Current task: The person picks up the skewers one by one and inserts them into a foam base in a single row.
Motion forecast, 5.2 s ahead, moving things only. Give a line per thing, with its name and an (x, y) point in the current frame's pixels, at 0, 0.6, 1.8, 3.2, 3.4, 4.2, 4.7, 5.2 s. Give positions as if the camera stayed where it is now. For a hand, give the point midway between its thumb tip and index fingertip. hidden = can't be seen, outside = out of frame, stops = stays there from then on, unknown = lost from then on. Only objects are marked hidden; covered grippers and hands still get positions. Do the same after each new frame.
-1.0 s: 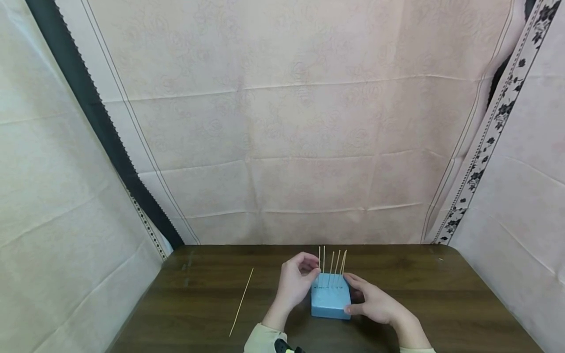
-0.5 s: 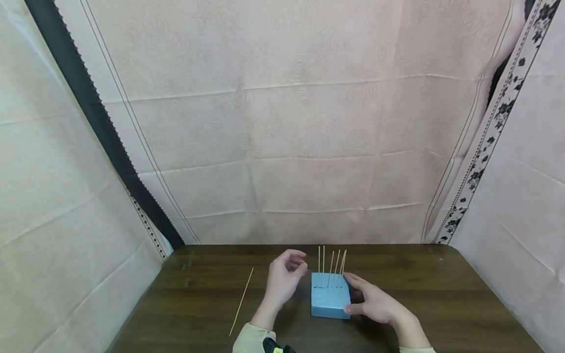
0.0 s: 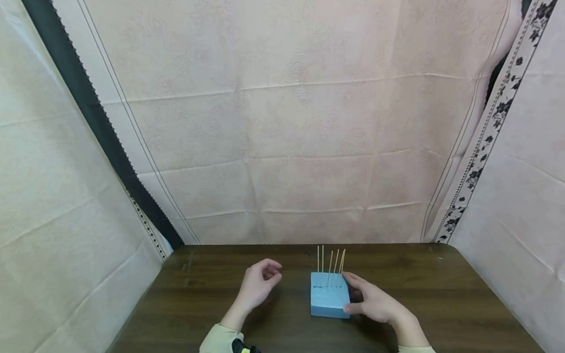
thin wooden skewer: (241, 301) (241, 301) (243, 301) (249, 302) (249, 301) (251, 295) (260, 288) (275, 278)
left hand: (278, 272) (249, 284) (246, 292) (246, 303) (246, 302) (248, 300) (256, 291) (274, 279)

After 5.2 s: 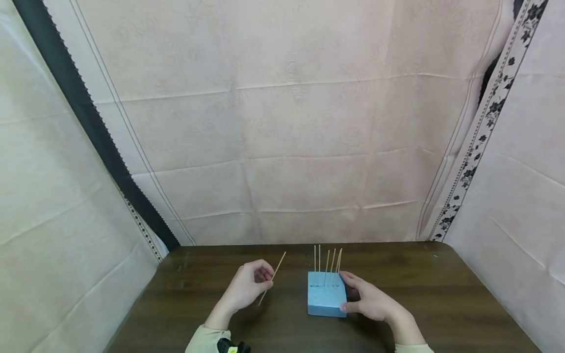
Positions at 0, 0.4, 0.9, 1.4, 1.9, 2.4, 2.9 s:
thin wooden skewer: (272, 278) (288, 270) (296, 262) (302, 256) (308, 258) (308, 259) (312, 266)
left hand: (271, 279) (287, 271) (295, 262) (301, 257) (307, 258) (307, 260) (310, 266)

